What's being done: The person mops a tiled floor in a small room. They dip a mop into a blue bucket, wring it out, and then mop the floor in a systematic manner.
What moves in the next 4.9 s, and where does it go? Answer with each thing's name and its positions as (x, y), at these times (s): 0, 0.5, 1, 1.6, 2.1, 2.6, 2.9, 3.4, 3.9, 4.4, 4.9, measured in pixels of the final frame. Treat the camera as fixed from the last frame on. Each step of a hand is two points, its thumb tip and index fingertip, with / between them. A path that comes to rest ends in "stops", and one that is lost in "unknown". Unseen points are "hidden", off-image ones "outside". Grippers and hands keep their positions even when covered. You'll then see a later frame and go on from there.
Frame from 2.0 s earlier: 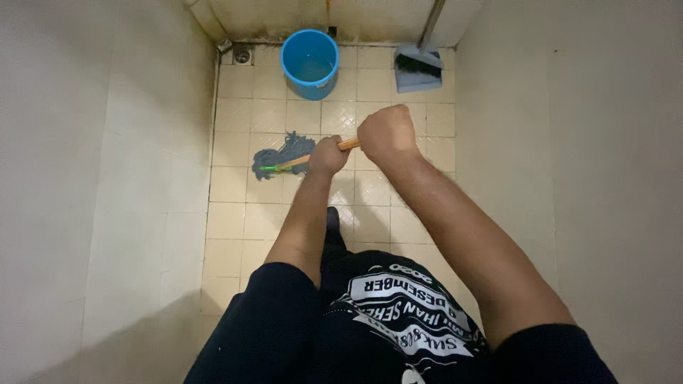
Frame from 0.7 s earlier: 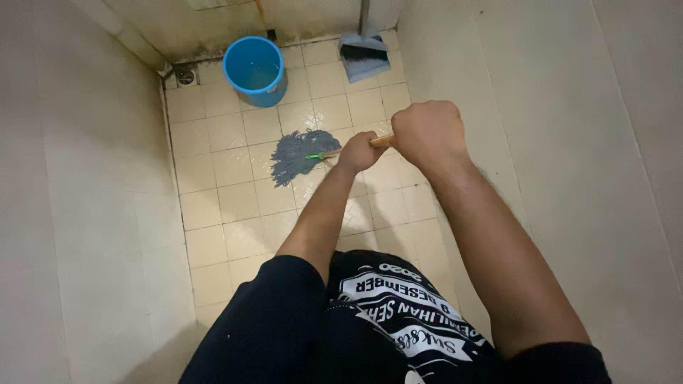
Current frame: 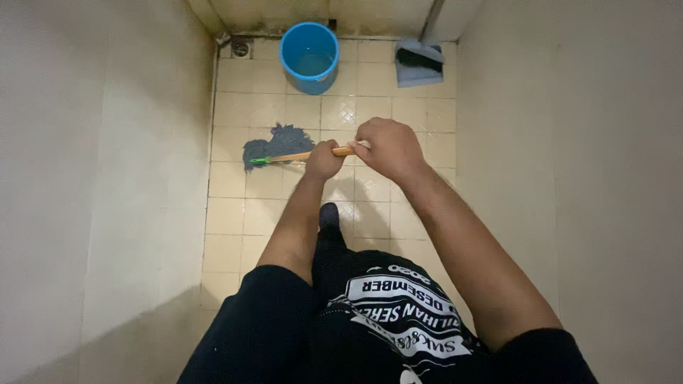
gray string mop with orange handle: (286, 158) (310, 155) (379, 158) (366, 155) (302, 157) (306, 148) (348, 132) (351, 118) (296, 117) (328, 125) (390, 120)
left hand: (347, 153)/(339, 154) (376, 147)/(367, 148) (437, 141)/(450, 136) (427, 144)/(417, 148) (363, 149)/(354, 149) (375, 139)/(362, 141) (423, 124)/(410, 128) (427, 125)/(415, 130) (365, 115)/(360, 118) (407, 121)/(398, 123) (464, 120)/(450, 124)
right hand: (351, 144)/(361, 141) (382, 119)/(406, 134) (427, 123)/(458, 141) (445, 92)/(463, 121) (384, 109)/(404, 129) (405, 79)/(411, 101) (457, 56)/(466, 85) (496, 41)/(496, 64) (420, 33)/(420, 49) (457, 53)/(456, 72) (526, 55)/(524, 81)

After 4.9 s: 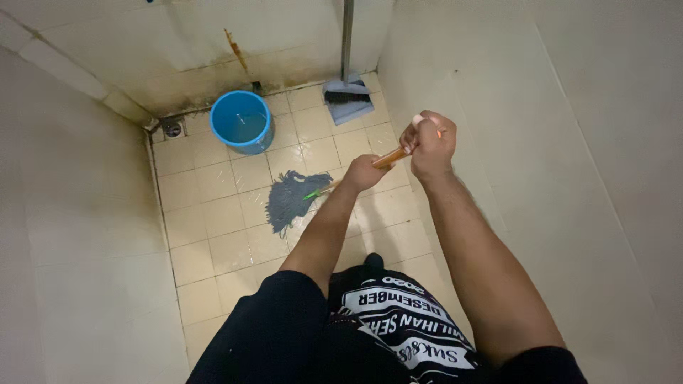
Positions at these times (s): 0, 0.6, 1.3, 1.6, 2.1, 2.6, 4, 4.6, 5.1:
gray string mop with orange handle: (324, 190) (284, 210) (272, 214) (314, 194) (323, 197) (272, 224) (335, 208) (269, 225) (265, 223)
left hand: (394, 165)/(384, 169) (346, 178)/(341, 181) (340, 181)/(328, 180) (376, 166)/(365, 166) (390, 174)/(382, 175) (334, 183)/(330, 183) (403, 181)/(391, 187) (331, 198)/(323, 199) (331, 194)/(315, 196)
right hand: (419, 119)/(425, 141) (379, 125)/(382, 138) (362, 132)/(365, 144) (396, 128)/(397, 145) (422, 134)/(426, 149) (357, 133)/(357, 141) (434, 147)/(434, 163) (373, 157)/(370, 171) (364, 152)/(363, 162)

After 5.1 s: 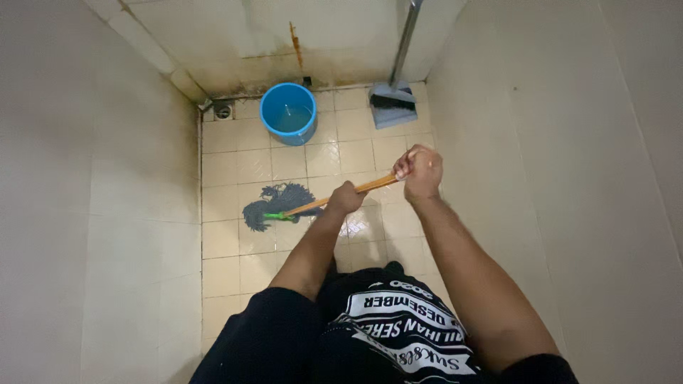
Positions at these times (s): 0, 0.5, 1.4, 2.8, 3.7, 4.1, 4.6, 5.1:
gray string mop with orange handle: (303, 208) (366, 185) (345, 186) (392, 238) (433, 248) (389, 232) (314, 225) (323, 222)
left hand: (368, 192)/(351, 192) (419, 183)/(408, 174) (401, 192)/(395, 189) (437, 250)/(426, 234) (477, 266)/(470, 263) (437, 247)/(432, 244) (371, 221)/(365, 220) (378, 217)/(362, 208)
right hand: (414, 153)/(411, 162) (467, 164)/(462, 174) (463, 171)/(459, 188) (496, 279)/(488, 289) (560, 293)/(545, 307) (515, 261)/(506, 275) (408, 213)/(409, 224) (419, 220)/(417, 232)

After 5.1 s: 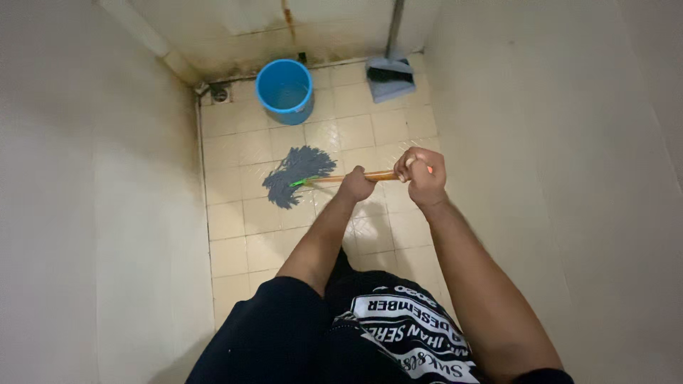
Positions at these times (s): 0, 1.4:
gray string mop with orange handle: (321, 180) (407, 222)
left hand: (377, 178)/(361, 171) (462, 237)/(455, 232)
right hand: (414, 163)/(413, 175) (554, 254)/(551, 266)

